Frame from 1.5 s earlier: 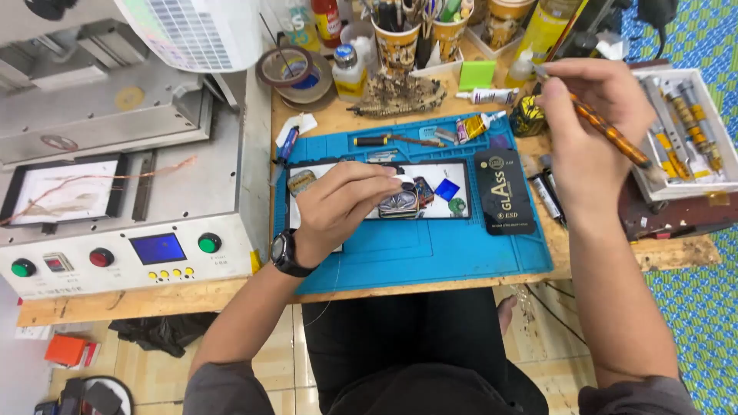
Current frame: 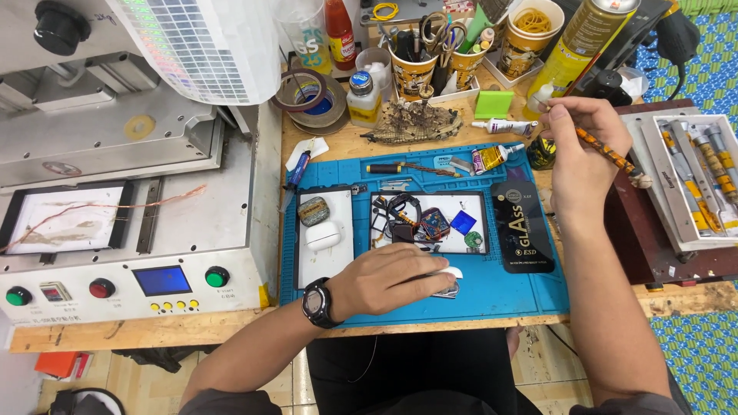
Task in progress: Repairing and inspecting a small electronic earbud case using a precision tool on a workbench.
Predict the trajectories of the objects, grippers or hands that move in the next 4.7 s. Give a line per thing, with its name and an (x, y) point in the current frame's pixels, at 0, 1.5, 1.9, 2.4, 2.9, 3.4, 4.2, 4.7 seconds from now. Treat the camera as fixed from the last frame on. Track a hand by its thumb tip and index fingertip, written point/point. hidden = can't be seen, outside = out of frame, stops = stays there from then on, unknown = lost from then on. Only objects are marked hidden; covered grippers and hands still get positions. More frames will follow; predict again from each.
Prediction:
orange patterned precision blade tool: (594, 143) (576, 154) (604, 146) (697, 181) (554, 307) (547, 292) (524, 270) (519, 256)
open earbud case with white lid and rubber band: (444, 281) (425, 262) (424, 245) (425, 246) (425, 259) (420, 259) (419, 256) (415, 255)
left hand: (441, 285)/(450, 276) (419, 265)/(426, 252) (406, 249)/(420, 236) (412, 245)/(425, 241) (414, 257)/(427, 255) (412, 255)/(423, 254) (412, 251)/(423, 250) (408, 251)/(418, 251)
right hand: (557, 104)/(554, 102) (531, 116)/(530, 115) (554, 125)/(590, 134) (646, 145)/(587, 136) (519, 290)/(551, 299) (516, 274)/(546, 284) (495, 259)/(530, 262) (500, 248)/(524, 249)

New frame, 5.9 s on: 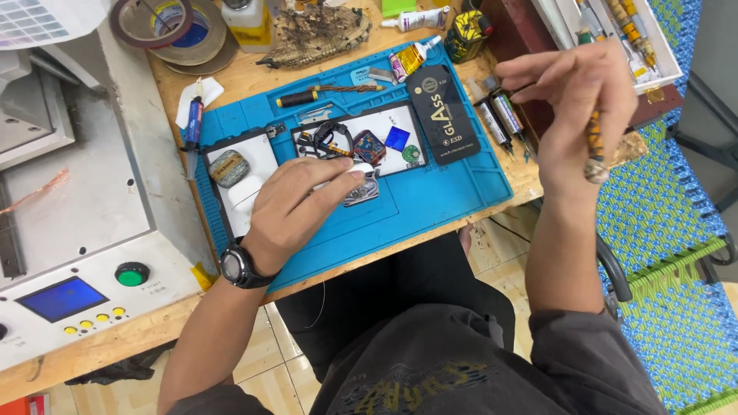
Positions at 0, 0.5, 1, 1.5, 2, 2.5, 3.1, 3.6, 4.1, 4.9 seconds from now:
orange patterned precision blade tool: (592, 98) (422, 123) (408, 142) (410, 143) (422, 140) (423, 144) (424, 148) (437, 162) (433, 153) (439, 166)
open earbud case with white lid and rubber band: (361, 182) (342, 185) (348, 179) (349, 175) (356, 174) (359, 180) (360, 184) (360, 187) (366, 192) (360, 185)
left hand: (351, 186)/(358, 173) (329, 201)/(336, 180) (343, 198)/(339, 183) (342, 195)/(330, 172) (339, 191)/(343, 174) (346, 194)/(352, 189) (352, 204)/(352, 196) (350, 209)/(353, 198) (350, 216)/(354, 204) (348, 207)/(354, 197)
right hand: (601, 66)/(543, 73) (404, 215)/(360, 132) (368, 200)/(357, 166) (368, 188)/(355, 168) (384, 190)/(369, 168) (377, 198)/(365, 175) (376, 199)/(365, 180) (380, 201)/(366, 173) (388, 217)/(375, 181) (374, 198)/(365, 179)

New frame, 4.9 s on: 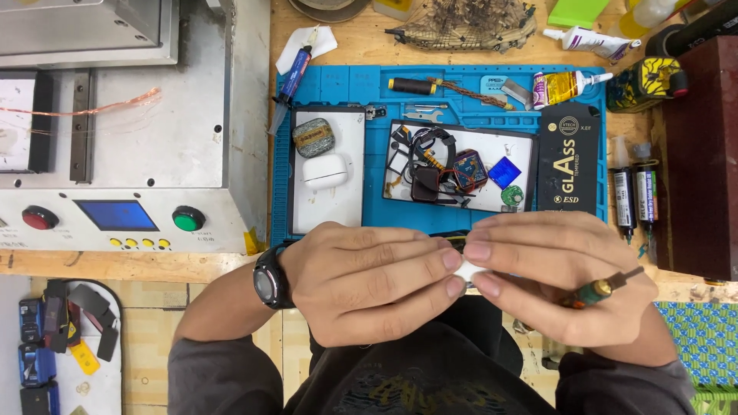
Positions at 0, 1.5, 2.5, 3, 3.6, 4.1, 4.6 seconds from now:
orange patterned precision blade tool: (585, 297) (578, 309) (700, 279) (692, 295) (611, 271) (621, 278) outside
open earbud case with white lid and rubber band: (467, 267) (465, 270) (470, 268) (475, 268) (475, 286) (477, 299) (476, 304)
left hand: (444, 293)/(458, 286) (442, 303)/(460, 289) (457, 305)/(461, 297) (450, 296)/(459, 292) (447, 318)/(460, 314) (460, 331)/(466, 327) (460, 340)/(466, 330)
right hand: (472, 280)/(476, 263) (479, 282)/(481, 261) (720, 364)/(645, 248) (668, 240)/(670, 235) (579, 229)/(580, 222) (592, 237)/(591, 227) (524, 400)/(525, 374)

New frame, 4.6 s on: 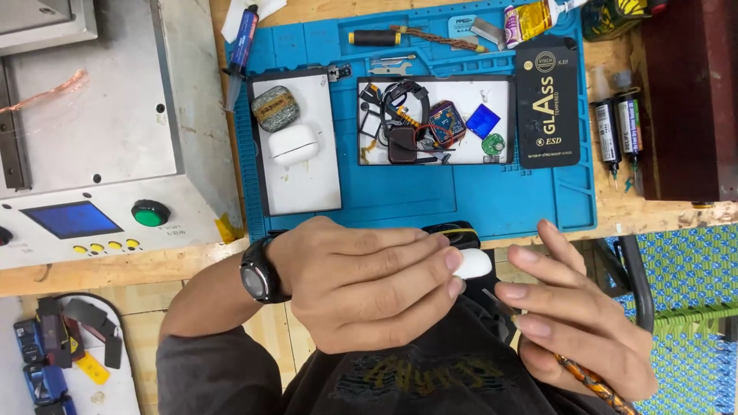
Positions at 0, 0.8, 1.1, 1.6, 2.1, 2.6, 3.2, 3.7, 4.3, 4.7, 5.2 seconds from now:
orange patterned precision blade tool: (565, 361) (558, 362) (555, 361) (556, 361) (558, 362) (562, 364) (554, 370) (554, 368) (560, 366) (645, 355) (687, 303)
right hand: (526, 348)/(526, 323) (514, 351)/(504, 317) (511, 346)/(510, 320) (515, 347)/(510, 322) (519, 345)/(509, 319) (525, 347)/(515, 320) (506, 341)/(501, 330) (516, 347)/(511, 326) (516, 341)/(509, 324) (628, 337)/(596, 306) (701, 274)/(656, 255)

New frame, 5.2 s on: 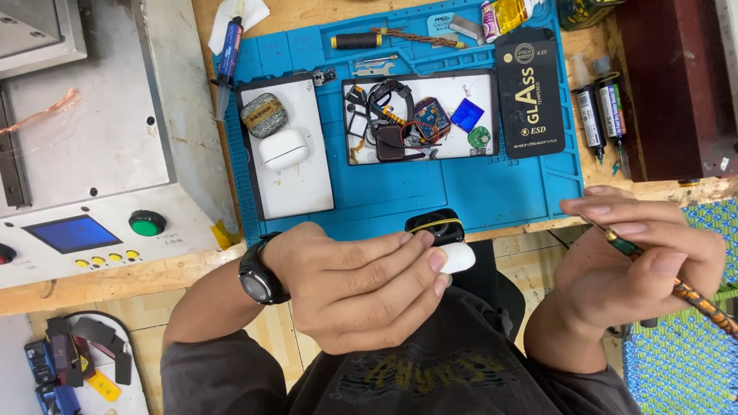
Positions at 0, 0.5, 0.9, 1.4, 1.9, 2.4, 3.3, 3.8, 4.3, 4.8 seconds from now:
orange patterned precision blade tool: (663, 276) outside outside outside outside outside outside outside outside outside
open earbud case with white lid and rubber band: (447, 249) (447, 233) (446, 218) (439, 218) (439, 218) (454, 215) (457, 221) stops
left hand: (442, 280)/(441, 279) (430, 253)/(438, 242) (426, 224)/(437, 221) (424, 230)/(434, 217) (422, 227)/(431, 218) (437, 226)/(447, 216) (440, 230)/(450, 222) stops
right hand: (673, 246)/(633, 232) outside outside unknown

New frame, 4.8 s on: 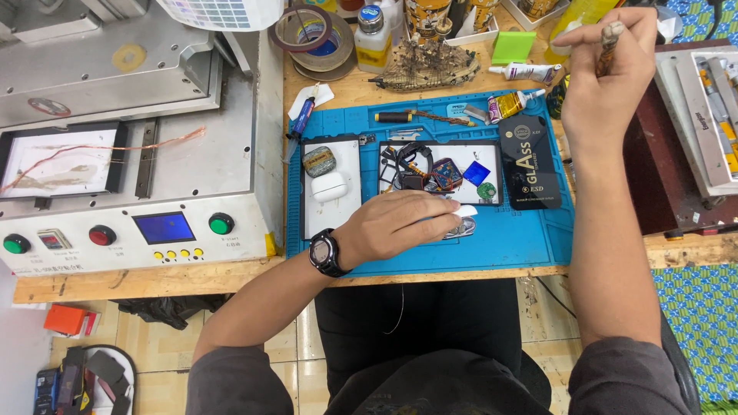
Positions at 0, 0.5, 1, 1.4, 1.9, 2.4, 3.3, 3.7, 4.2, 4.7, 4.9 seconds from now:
orange patterned precision blade tool: (607, 53) (599, 53) (673, 232) (599, 246) (581, 232) (573, 232) (599, 299) (558, 354) (538, 336) stops
open earbud case with white lid and rubber band: (462, 220) (461, 221) (458, 219) (466, 222) (467, 224) (468, 231) (461, 253) stops
left hand: (448, 230)/(457, 217) (448, 231)/(454, 220) (448, 233)/(456, 222) (444, 234)/(463, 231) (444, 239)/(464, 235) (444, 246)/(462, 245) (458, 276)/(443, 264) (458, 281)/(443, 272) stops
right hand: (585, 32)/(558, 39) (577, 26)/(568, 9) (714, 224)/(618, 183) (559, 200)/(556, 207) (553, 188)/(540, 201) (545, 187)/(536, 199) (564, 260)/(573, 256) (504, 343)/(509, 317) (485, 327)/(482, 287) (478, 321)/(480, 287) (476, 316)/(479, 286)

